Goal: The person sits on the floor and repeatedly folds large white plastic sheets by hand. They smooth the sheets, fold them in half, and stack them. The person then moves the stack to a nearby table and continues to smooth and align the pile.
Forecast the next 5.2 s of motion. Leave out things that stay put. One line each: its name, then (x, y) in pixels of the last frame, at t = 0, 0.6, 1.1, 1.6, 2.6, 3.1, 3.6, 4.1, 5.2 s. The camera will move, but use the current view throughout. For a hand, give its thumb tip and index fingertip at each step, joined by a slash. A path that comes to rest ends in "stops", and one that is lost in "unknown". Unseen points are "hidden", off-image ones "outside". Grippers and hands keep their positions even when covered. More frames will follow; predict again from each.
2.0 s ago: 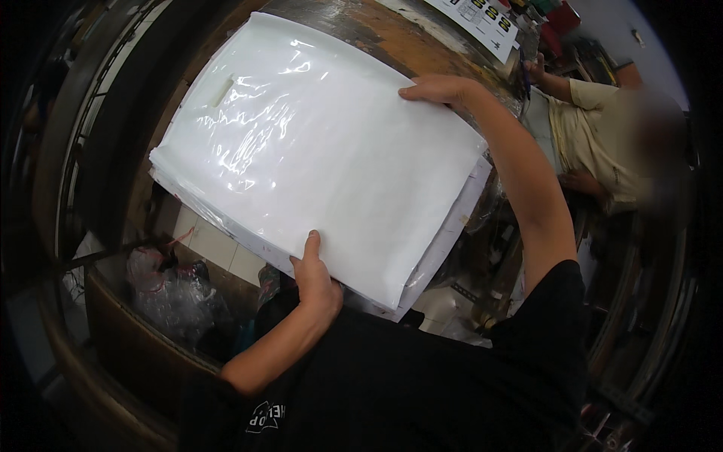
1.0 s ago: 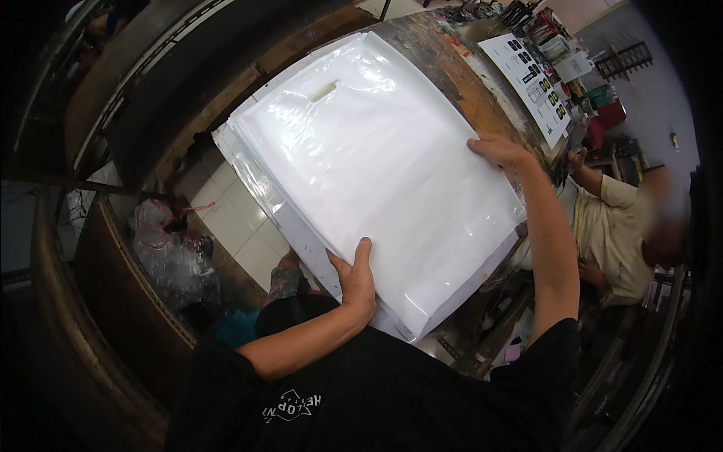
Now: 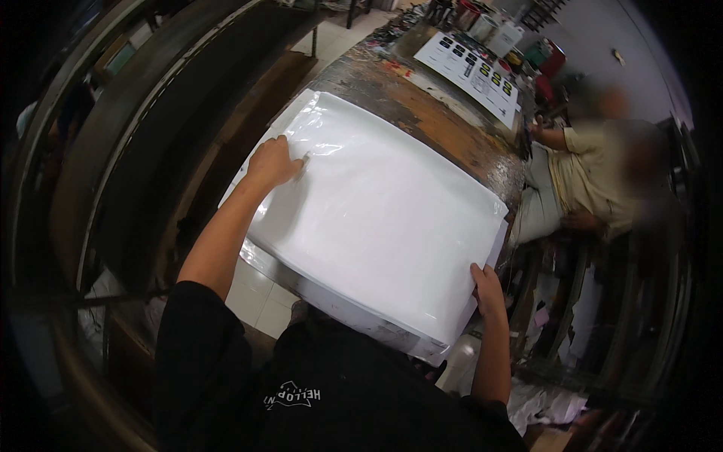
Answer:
left hand: (298, 161)/(280, 150) (303, 161)/(288, 154) (303, 163)/(287, 158) (295, 165)/(282, 161) (354, 205)/(349, 195) (412, 222)/(411, 203) (385, 181)/(377, 170) (349, 160)/(334, 142) (454, 207)/(454, 189)
right hand: (474, 265)/(470, 265) (472, 259)/(479, 255) (421, 241)/(453, 213) (413, 248)/(446, 213) (412, 249)/(445, 216) (413, 244)/(444, 212) (413, 247)/(447, 214) (416, 243)/(450, 213) (441, 218)/(462, 188)

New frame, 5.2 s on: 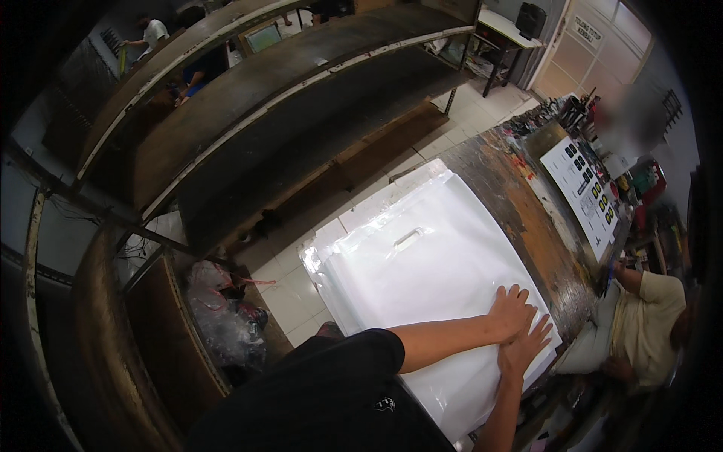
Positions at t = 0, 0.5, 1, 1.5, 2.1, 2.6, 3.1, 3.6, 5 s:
left hand: (520, 325)/(527, 308) (477, 236)/(474, 220) (517, 309)/(520, 295) (494, 250)/(489, 235) (464, 247)/(464, 227) (442, 334)/(458, 309) (441, 334)/(459, 308) (446, 337)/(459, 314) (446, 379)/(449, 368)
right hand: (504, 329)/(534, 309) (506, 330)/(538, 310) (503, 327)/(535, 308) (499, 327)/(534, 309) (498, 324)/(532, 308) (501, 325)/(536, 310) (435, 370)/(476, 353) (432, 369)/(475, 351) (443, 369)/(478, 351)

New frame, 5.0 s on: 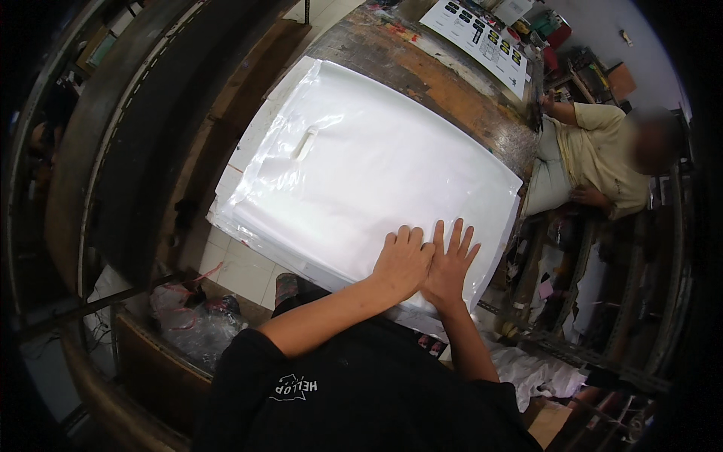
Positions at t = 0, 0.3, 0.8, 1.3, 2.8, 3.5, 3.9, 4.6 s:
left hand: (425, 267)/(421, 254) (388, 232)/(382, 221) (342, 209)/(326, 195) (303, 227)/(289, 217) (362, 255)/(343, 254) (364, 252)/(343, 253) (364, 251)/(344, 252) (358, 245)/(335, 249)

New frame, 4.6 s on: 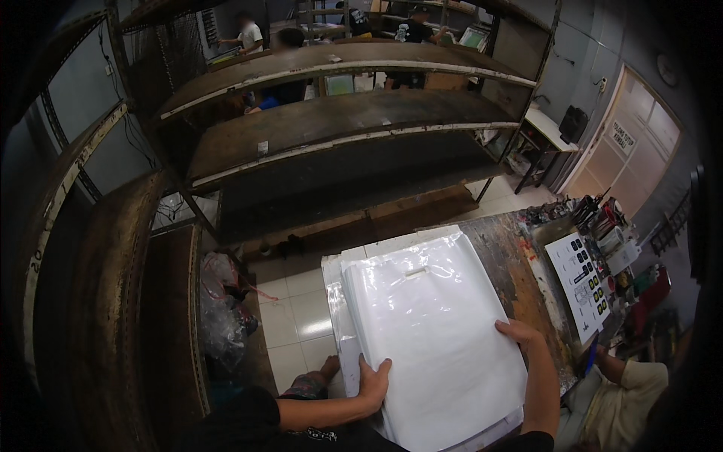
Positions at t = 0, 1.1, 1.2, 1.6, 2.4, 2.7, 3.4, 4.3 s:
left hand: (387, 361)/(369, 354) (390, 346)/(369, 338) (389, 347)/(370, 339) (354, 330)/(354, 322) (262, 344)/(259, 350) (267, 321)/(263, 325) (297, 290)/(304, 287) (308, 289)/(311, 287)
right hand: (494, 323)/(492, 323) (501, 318)/(513, 309) (503, 316)/(517, 303) (487, 310)/(500, 291) (280, 288)/(291, 276) (274, 270)/(282, 259) (281, 272)/(291, 267) (284, 364)/(284, 369)

